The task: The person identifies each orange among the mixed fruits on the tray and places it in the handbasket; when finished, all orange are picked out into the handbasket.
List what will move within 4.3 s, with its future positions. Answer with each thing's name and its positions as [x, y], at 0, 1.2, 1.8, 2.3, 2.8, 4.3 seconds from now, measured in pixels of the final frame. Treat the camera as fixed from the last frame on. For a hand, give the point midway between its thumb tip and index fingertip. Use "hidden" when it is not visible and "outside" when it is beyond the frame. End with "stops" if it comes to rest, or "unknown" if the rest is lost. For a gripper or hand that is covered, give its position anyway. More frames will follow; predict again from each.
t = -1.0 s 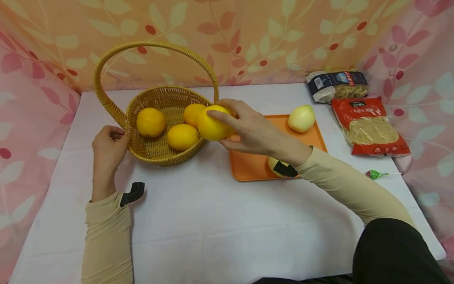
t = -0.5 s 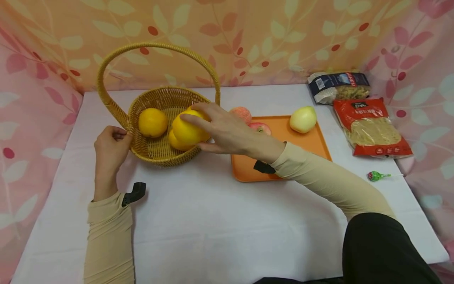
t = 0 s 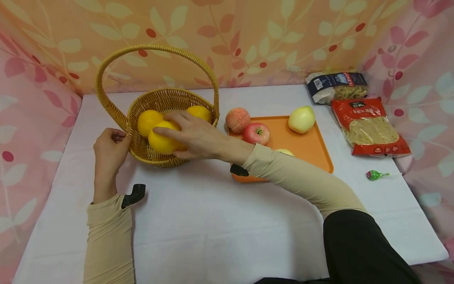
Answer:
orange: [165, 137] [153, 146] stops
right hand: [162, 142] [146, 148] [147, 143] [148, 142] [148, 142] [193, 141]

